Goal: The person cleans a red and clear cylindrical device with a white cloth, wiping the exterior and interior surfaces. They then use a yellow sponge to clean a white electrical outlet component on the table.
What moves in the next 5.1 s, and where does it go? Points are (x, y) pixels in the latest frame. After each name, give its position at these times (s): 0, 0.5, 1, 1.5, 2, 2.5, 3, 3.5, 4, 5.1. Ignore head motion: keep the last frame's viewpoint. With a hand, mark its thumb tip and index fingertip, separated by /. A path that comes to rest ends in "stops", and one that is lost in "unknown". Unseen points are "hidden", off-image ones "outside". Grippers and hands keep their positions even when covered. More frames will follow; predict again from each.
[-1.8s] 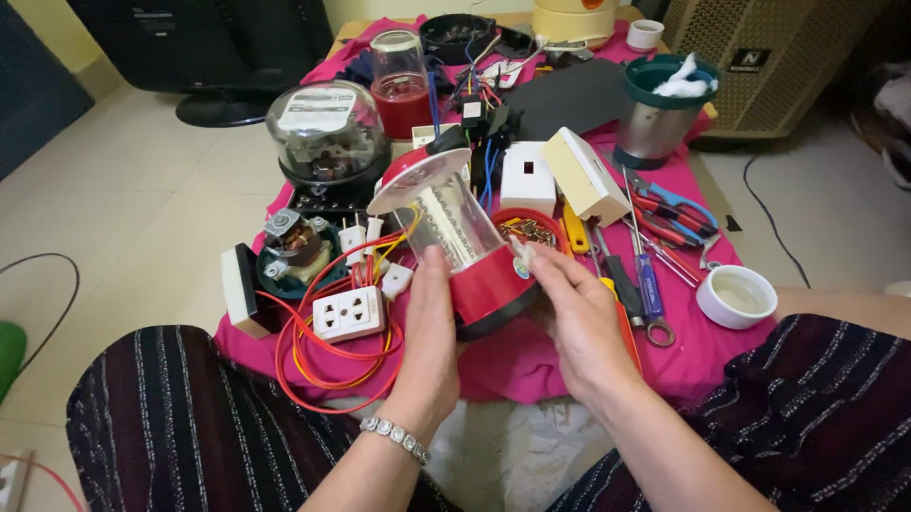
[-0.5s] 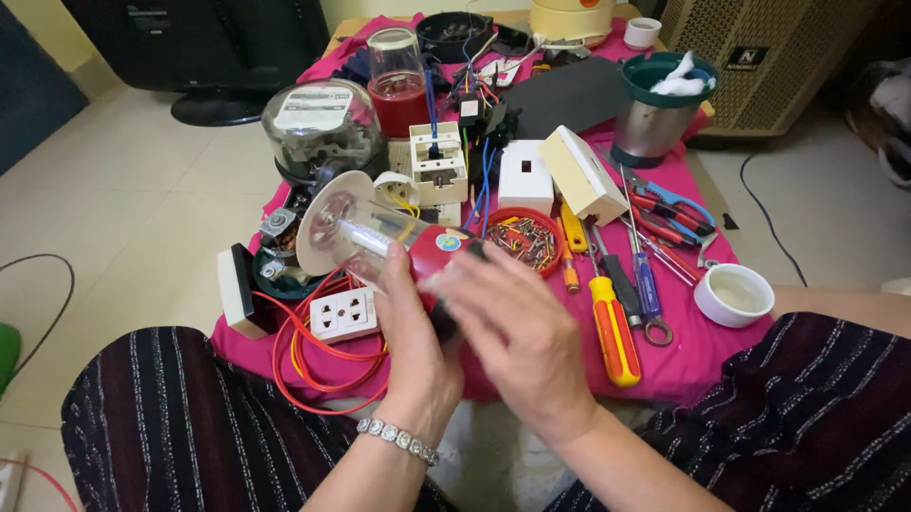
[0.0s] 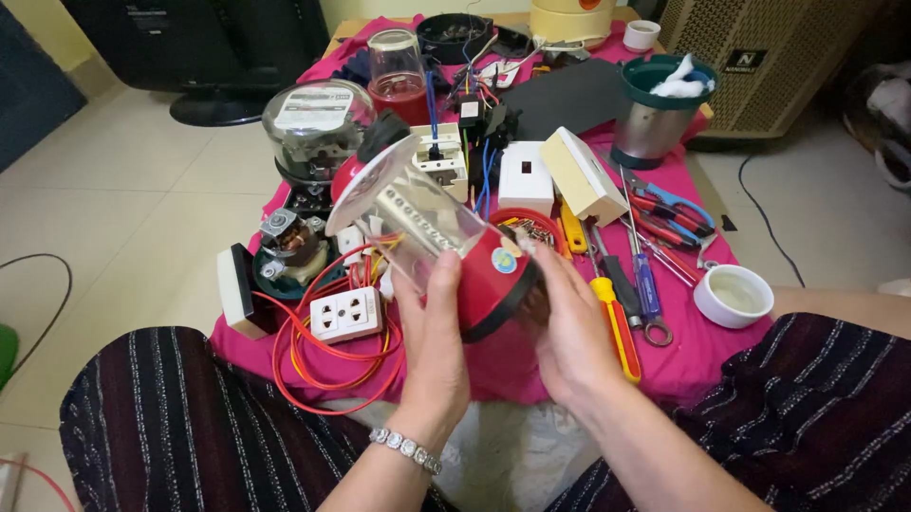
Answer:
red and clear LED lantern: (431, 232) (424, 248) (424, 249) (410, 236) (420, 238) (440, 235) (456, 241) (452, 239) (439, 247) (410, 245)
small white cloth: (522, 240) (525, 239) (520, 258) (507, 264) (516, 267) (537, 255) (521, 246) (521, 253) (513, 263) (496, 262)
left hand: (445, 263)/(417, 230) (452, 261)/(435, 237) (448, 267)/(420, 234) (461, 267)/(390, 238) (489, 262)/(391, 238) (515, 272)/(410, 237) (531, 279)/(421, 225) (521, 279)/(415, 235) (489, 282)/(427, 254) (441, 270)/(403, 241)
right hand: (543, 249)/(515, 239) (544, 248)/(528, 229) (527, 264)/(519, 251) (512, 277)/(513, 265) (522, 276)/(517, 264) (534, 266)/(537, 253) (522, 263)/(527, 241) (524, 263)/(525, 252) (520, 274)/(518, 272) (488, 276)/(489, 261)

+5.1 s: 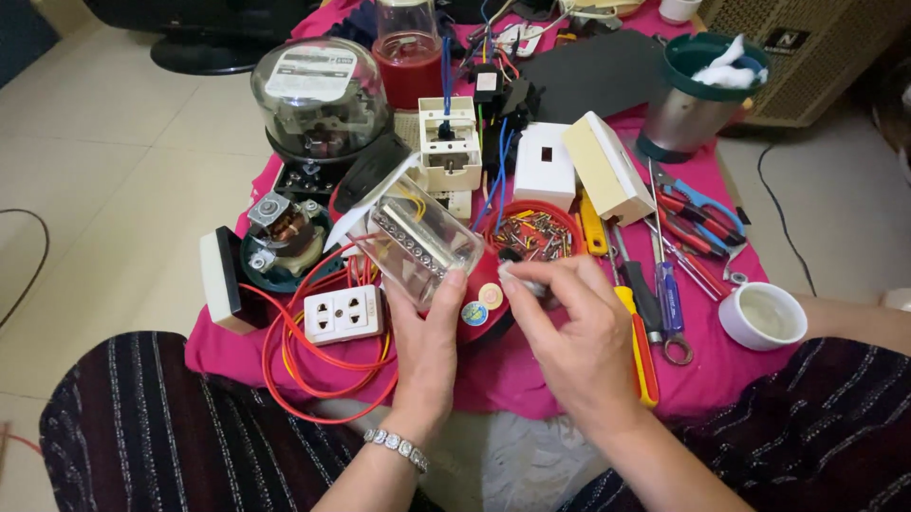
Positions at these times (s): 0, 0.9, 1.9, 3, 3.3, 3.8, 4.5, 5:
red and clear LED lantern: (419, 245) (426, 252) (458, 246) (457, 243) (453, 243) (466, 247) (443, 232) (405, 230)
small white cloth: (518, 276) (529, 283) (527, 267) (521, 266) (522, 276) (538, 281) (537, 276) (459, 326)
left hand: (454, 280)/(410, 237) (479, 274)/(409, 234) (504, 300)/(429, 238) (473, 291)/(432, 235) (476, 288)/(431, 233) (498, 298)/(440, 233) (446, 269)/(424, 225) (455, 246)/(373, 233)
right hand: (508, 292)/(510, 274) (525, 290)/(528, 282) (531, 272)/(526, 259) (537, 278)/(527, 264) (534, 279)/(526, 269) (539, 283)/(529, 267) (537, 272)/(530, 269) (455, 333)/(459, 317)

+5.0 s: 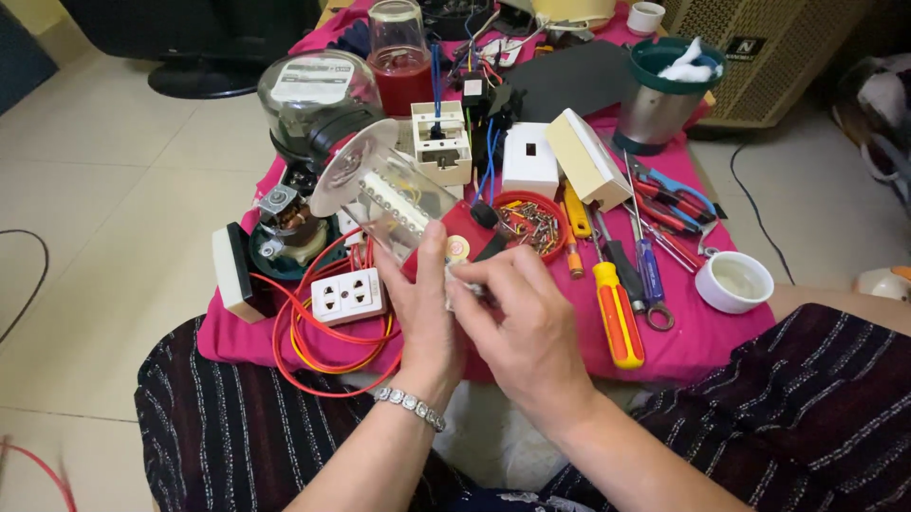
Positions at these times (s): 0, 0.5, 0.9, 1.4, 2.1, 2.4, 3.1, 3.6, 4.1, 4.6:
red and clear LED lantern: (403, 206) (409, 204) (443, 190) (459, 193) (464, 180) (444, 185) (436, 182) (430, 187) (420, 203) (414, 201)
small white cloth: (454, 282) (513, 243) (512, 228) (529, 225) (523, 220) (520, 217) (534, 251) (524, 230) (509, 207) (502, 194)
left hand: (448, 213)/(374, 215) (432, 224)/(393, 222) (430, 204)/(423, 193) (443, 215)/(427, 194) (419, 214)/(467, 206) (430, 204)/(421, 193) (404, 210)/(453, 211) (389, 206)/(447, 209) (374, 199)/(471, 196) (359, 190)/(468, 190)
right hand: (450, 288)/(453, 273) (517, 230)/(510, 223) (517, 229)/(517, 221) (528, 224)/(515, 219) (526, 237)/(520, 235) (529, 223)/(525, 214) (537, 230)/(528, 227) (535, 226)/(524, 215) (517, 224)/(522, 204) (510, 203)/(515, 193)

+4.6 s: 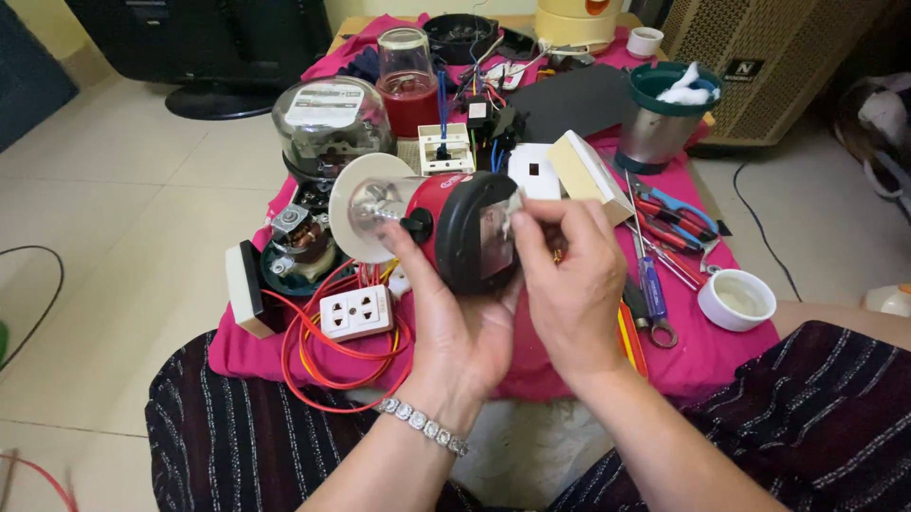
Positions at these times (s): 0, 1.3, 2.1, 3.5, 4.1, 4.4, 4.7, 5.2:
red and clear LED lantern: (424, 220) (403, 204) (412, 201) (431, 186) (414, 185) (426, 184) (408, 186) (393, 175)
small white cloth: (510, 213) (481, 235) (532, 213) (499, 313) (546, 208) (517, 263) (493, 308) (484, 295)
left hand: (371, 210)/(476, 208) (379, 224)/(466, 206) (404, 218)/(446, 201) (468, 233)/(411, 198) (444, 228)/(405, 202) (471, 199)/(397, 194) (453, 229)/(394, 195) (477, 236)/(373, 203)
right hand: (518, 222)/(522, 212) (482, 238)/(485, 216) (534, 209)/(533, 203) (504, 280)/(483, 281) (547, 222)/(542, 198) (498, 271)/(487, 253) (494, 290)/(476, 296) (497, 280)/(478, 281)

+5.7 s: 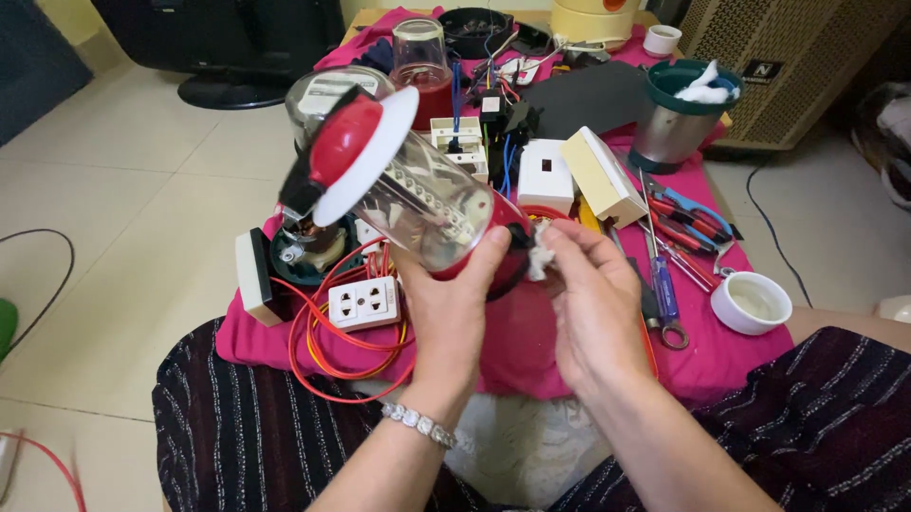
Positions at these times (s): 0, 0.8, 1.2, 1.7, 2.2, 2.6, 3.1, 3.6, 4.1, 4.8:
red and clear LED lantern: (411, 195) (423, 199) (480, 199) (415, 190) (427, 207) (400, 200) (411, 213) (369, 201) (421, 203) (416, 204)
small white cloth: (539, 253) (540, 253) (520, 283) (499, 315) (545, 245) (495, 300) (527, 262) (480, 273) (532, 242) (493, 313)
left hand: (498, 241)/(424, 210) (503, 220)/(432, 213) (553, 236)/(489, 213) (515, 227)/(415, 202) (491, 242)/(448, 219) (465, 224)/(419, 213) (480, 224)/(416, 228) (431, 219)/(382, 214) (476, 217)/(425, 214) (486, 225)/(413, 210)
right hand: (557, 235)/(554, 225) (543, 230)/(545, 213) (557, 242)/(540, 248) (502, 287)/(490, 297) (557, 235)/(535, 224) (501, 272)/(473, 267) (520, 249)/(516, 237) (488, 262)/(480, 252) (530, 209)/(528, 210) (501, 285)/(485, 292)

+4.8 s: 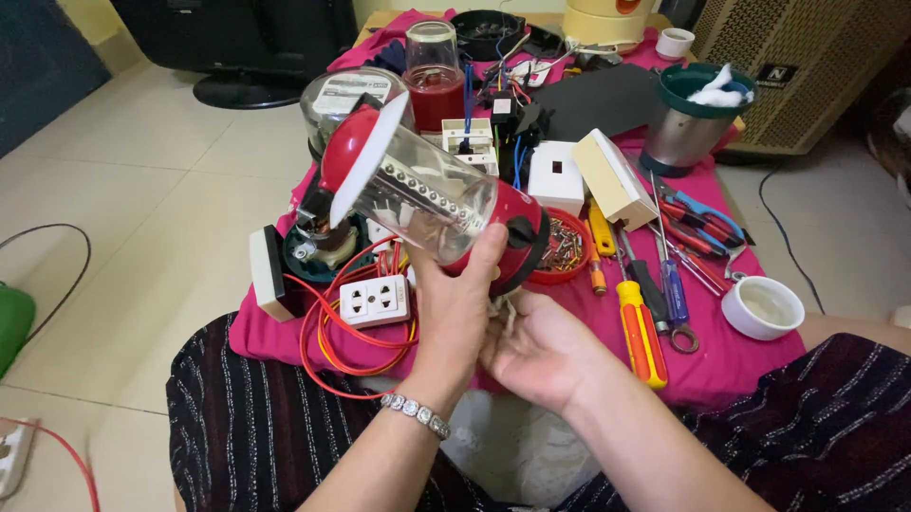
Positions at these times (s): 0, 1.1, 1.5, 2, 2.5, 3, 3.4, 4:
red and clear LED lantern: (430, 201) (511, 232) (521, 247) stops
small white cloth: (503, 311) (592, 266) (588, 280) (593, 267) (574, 284) (580, 291) (577, 285) (647, 216)
left hand: (500, 223)/(427, 207) (565, 311)/(491, 244) (566, 311)/(495, 242) (560, 310)/(490, 238) (559, 324)/(485, 238) (564, 328)/(484, 235) (564, 324)/(488, 244) (549, 322)/(490, 247)
right hand: (512, 283)/(495, 290) (593, 257)/(599, 242) (595, 263)/(600, 248) (579, 246)/(589, 216) (544, 288)/(549, 262) (568, 288)/(561, 286) (574, 282)/(557, 295) (653, 224)/(665, 199)

